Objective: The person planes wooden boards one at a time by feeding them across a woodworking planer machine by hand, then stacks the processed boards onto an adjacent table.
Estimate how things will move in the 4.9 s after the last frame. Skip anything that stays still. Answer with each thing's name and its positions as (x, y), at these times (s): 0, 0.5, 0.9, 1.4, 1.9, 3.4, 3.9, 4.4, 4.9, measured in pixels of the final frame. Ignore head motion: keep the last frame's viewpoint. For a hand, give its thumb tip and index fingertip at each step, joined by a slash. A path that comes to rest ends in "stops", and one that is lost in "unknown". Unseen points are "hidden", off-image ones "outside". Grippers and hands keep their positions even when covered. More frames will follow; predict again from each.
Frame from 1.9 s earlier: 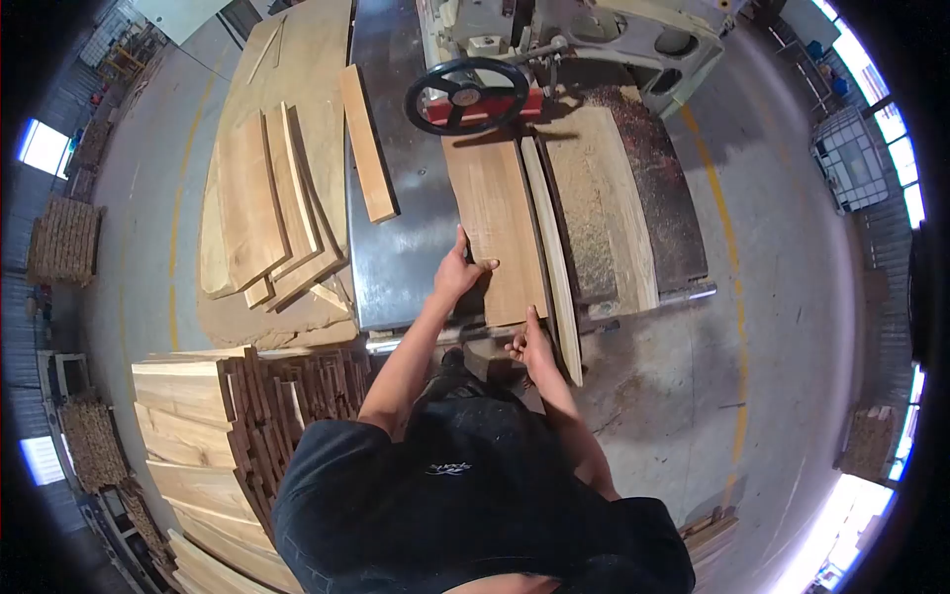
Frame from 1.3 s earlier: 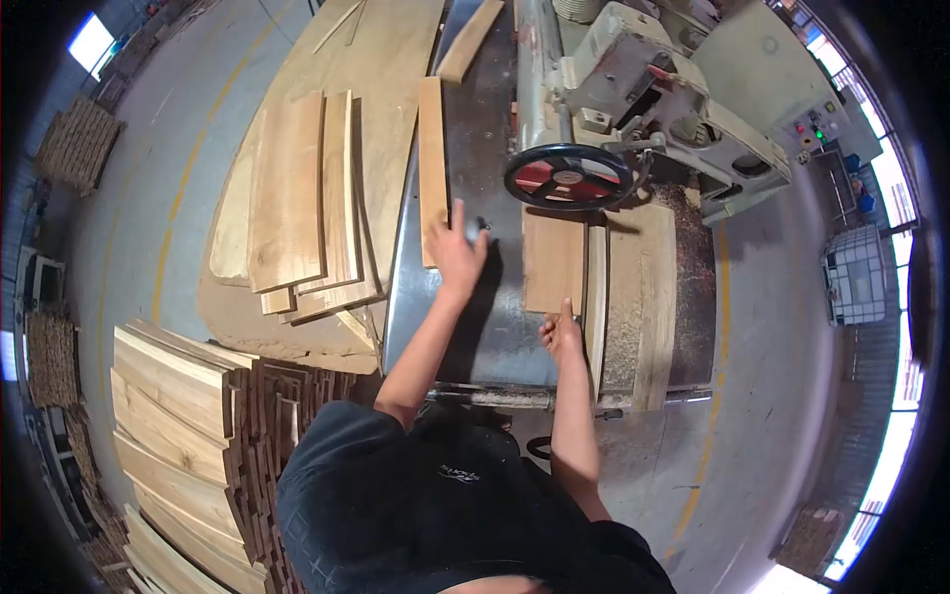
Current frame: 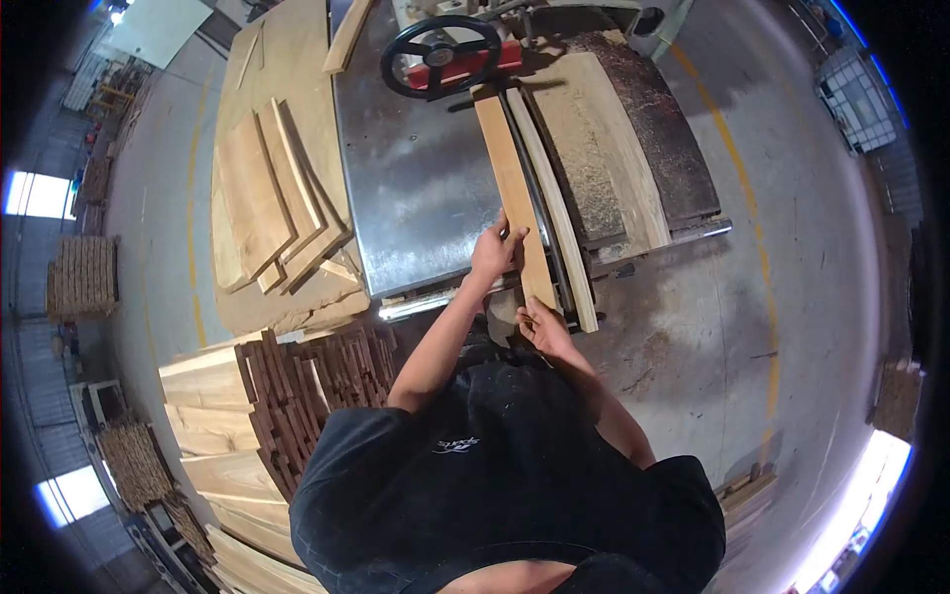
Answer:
narrow orange-tan wooden strip: (515, 200) (510, 157) (504, 124) (492, 101) hidden hidden hidden hidden hidden
narrow pale wooden plank: (347, 33) (347, 33) (347, 33) (347, 26) (355, 115) (382, 175) (408, 206) (499, 209) (510, 170)
left hand: (526, 232)/(503, 213) (507, 149)/(493, 146) (424, 115)/(421, 114) (365, 73)/(345, 63) (407, 160)/(385, 159) (404, 185)/(370, 172) (445, 229)/(413, 213) (509, 247)/(511, 235) (519, 173)/(514, 165)
right hand: (532, 301)/(524, 306) (519, 211)/(506, 236) (500, 157)/(490, 182) (477, 132)/(477, 148) (501, 193)/(496, 200) (499, 203)/(493, 210) (481, 243)/(482, 242) (518, 319)/(519, 308) (531, 255)/(516, 274)

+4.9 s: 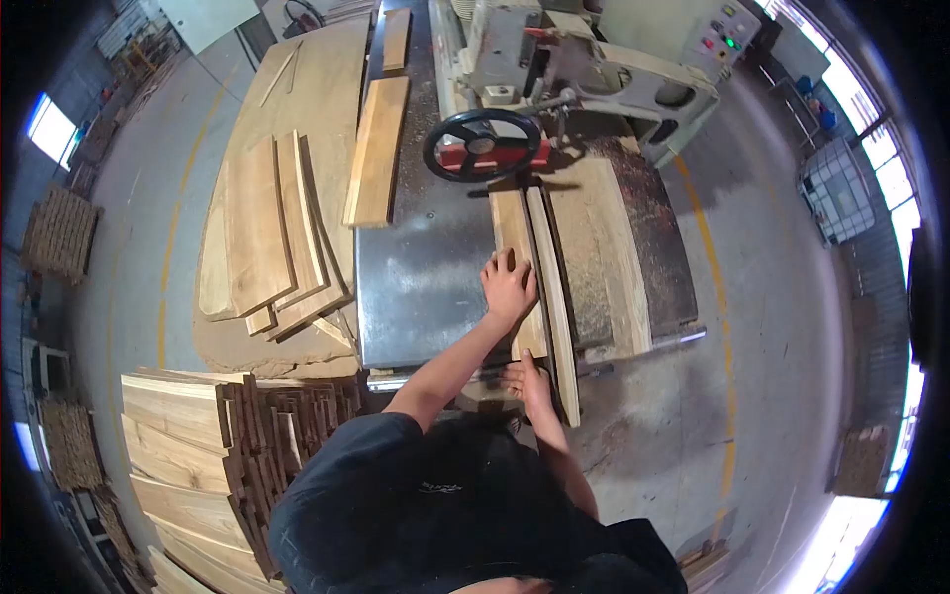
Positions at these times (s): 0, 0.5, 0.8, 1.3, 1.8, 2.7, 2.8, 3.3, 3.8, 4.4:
narrow pale wooden plank: (518, 267) (494, 216) (495, 200) hidden hidden hidden hidden hidden hidden hidden
golden board with pale edge: (376, 150) (376, 150) (352, 149) (373, 246) (467, 307) (527, 286) (522, 278) (512, 261) (514, 266) (511, 271)
left hand: (530, 275)/(526, 265) (494, 201)/(492, 195) (384, 211)/(353, 190) (363, 301)/(408, 282) (473, 381)/(448, 360) (504, 391)/(513, 351) (503, 377)/(511, 337) (488, 360)/(508, 316) stops
right hand: (527, 351)/(508, 366) (516, 273)/(501, 293) (509, 233)/(494, 251) (499, 301)/(494, 304) (490, 394)/(484, 383) (525, 374)/(511, 383) (521, 361)/(506, 379) (517, 340)/(501, 358) stops

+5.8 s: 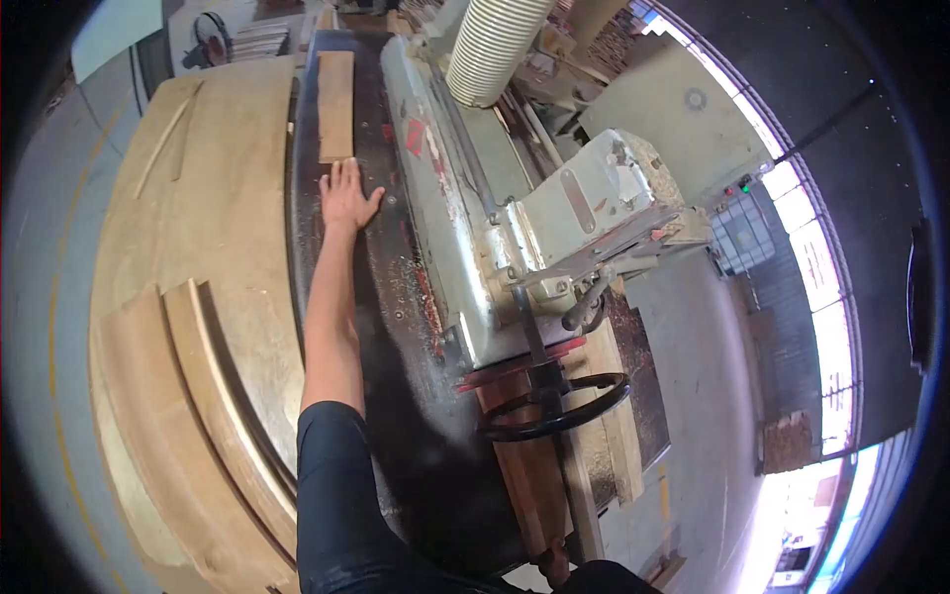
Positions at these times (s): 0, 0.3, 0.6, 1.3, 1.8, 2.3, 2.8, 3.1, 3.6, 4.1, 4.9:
reddish-brown wooden board: (335, 105) (335, 106) (335, 105) (345, 284) (374, 392) (379, 419) stops
golden board with pale edge: (527, 468) (528, 470) (527, 470) (528, 464) (529, 467) (535, 479) (535, 478) (536, 480) (542, 497) (547, 490) (519, 422)
left hand: (380, 188)/(350, 157) (378, 189)/(351, 157) (385, 189)/(352, 158) (424, 417)/(394, 413) (425, 444)/(380, 418) (435, 472)/(392, 450) (435, 472)/(393, 449) (436, 471)/(396, 451) outside unknown
right hand: (553, 539)/(537, 557) (555, 537)/(536, 541) (554, 537)/(539, 538) (561, 536)/(539, 537) (558, 534)/(529, 550) (561, 540)/(532, 554) (561, 540)/(533, 554) (563, 541)/(532, 555) (557, 537)/(530, 552) (623, 510)/(595, 526) (544, 529)/(523, 543)

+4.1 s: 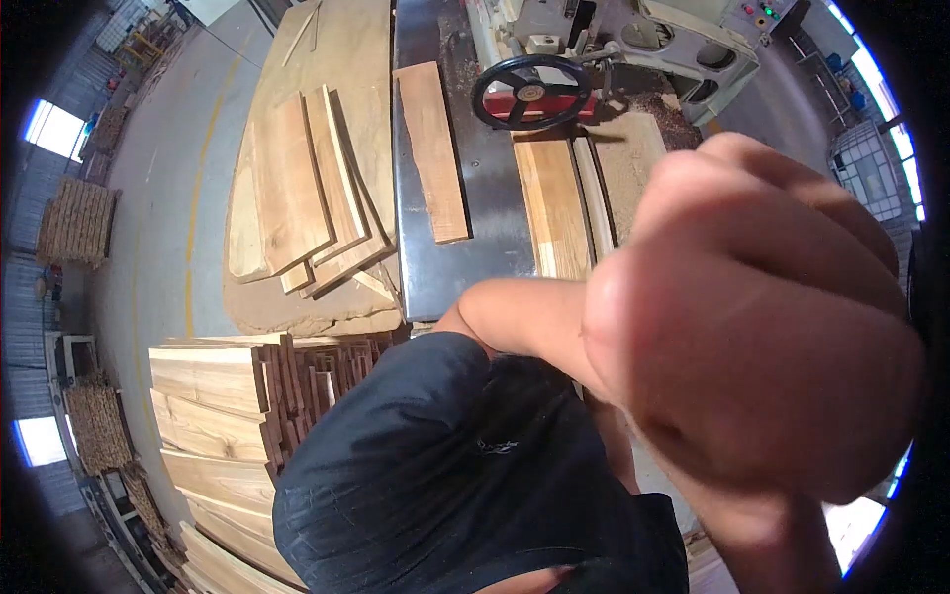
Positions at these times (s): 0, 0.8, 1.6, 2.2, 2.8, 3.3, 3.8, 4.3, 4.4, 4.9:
golden board with pale edge: (552, 208) (532, 145) (555, 200) (553, 189) stops
left hand: (879, 452)/(863, 420) (717, 285)/(702, 304) (582, 227)/(540, 194) (581, 218)/(537, 184) stops
right hand: (641, 270)/(612, 289) (566, 291)/(545, 307) (561, 278)/(557, 291) (570, 259)/(549, 277) (568, 258)/(552, 281) (568, 258)/(553, 279) (567, 260)/(547, 281) (565, 260)/(555, 282) stops

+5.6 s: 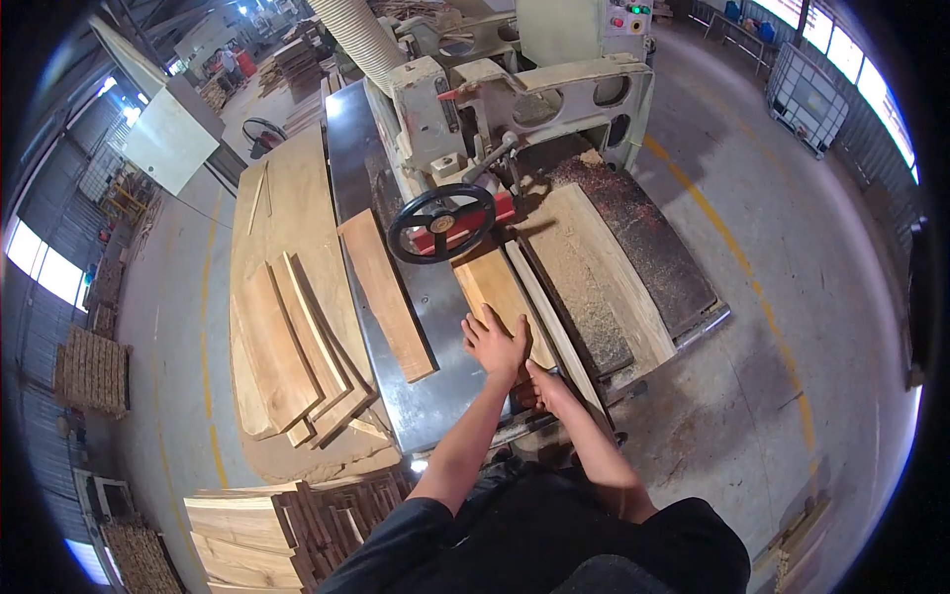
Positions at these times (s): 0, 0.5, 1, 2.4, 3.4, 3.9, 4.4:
reddish-brown wooden board: (384, 294) (384, 294) (384, 294) (457, 364) (509, 317) (503, 301) (504, 302)
left hand: (522, 319)/(482, 306) (521, 319)/(482, 305) (514, 307)/(475, 294) (499, 413)/(479, 397) (537, 335)/(519, 323) (524, 307)/(507, 299) (524, 309)/(506, 300)
right hand: (528, 362)/(522, 385) (528, 362)/(519, 385) (526, 355)/(522, 378) (512, 447)/(509, 432) (543, 391)/(539, 400) (536, 369)/(527, 382) (535, 369)/(530, 379)

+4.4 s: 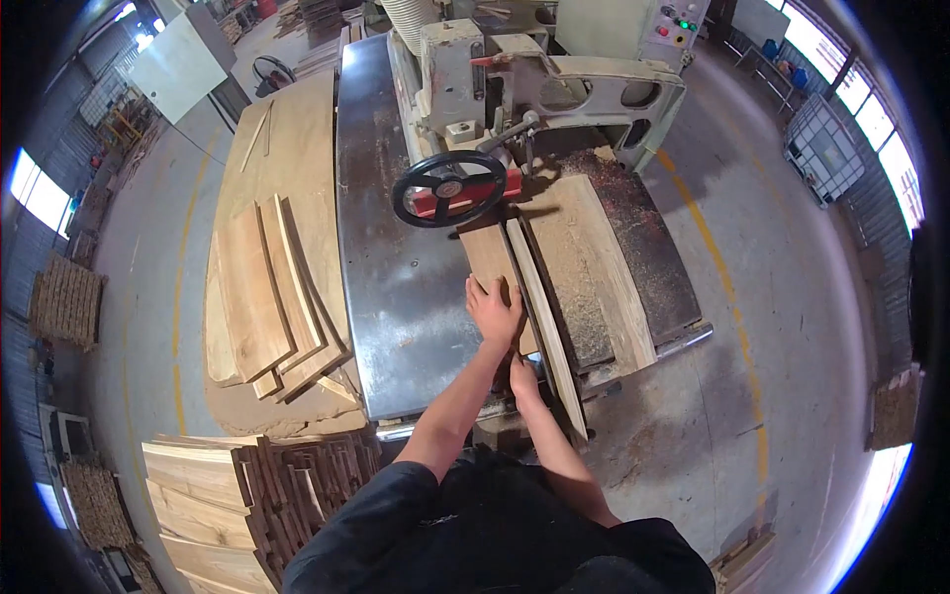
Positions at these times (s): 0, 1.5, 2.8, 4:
reddish-brown wooden board: (494, 279) (475, 230) hidden hidden
wide light wooden board: (252, 293) (257, 295) (442, 381) (471, 269)
left hand: (516, 290)/(499, 277) (260, 305)/(243, 320) (444, 437)/(439, 421) (466, 299)/(425, 287)
right hand: (515, 352)/(507, 362) (471, 249)/(468, 265) (477, 484)/(491, 468) (514, 334)/(503, 356)

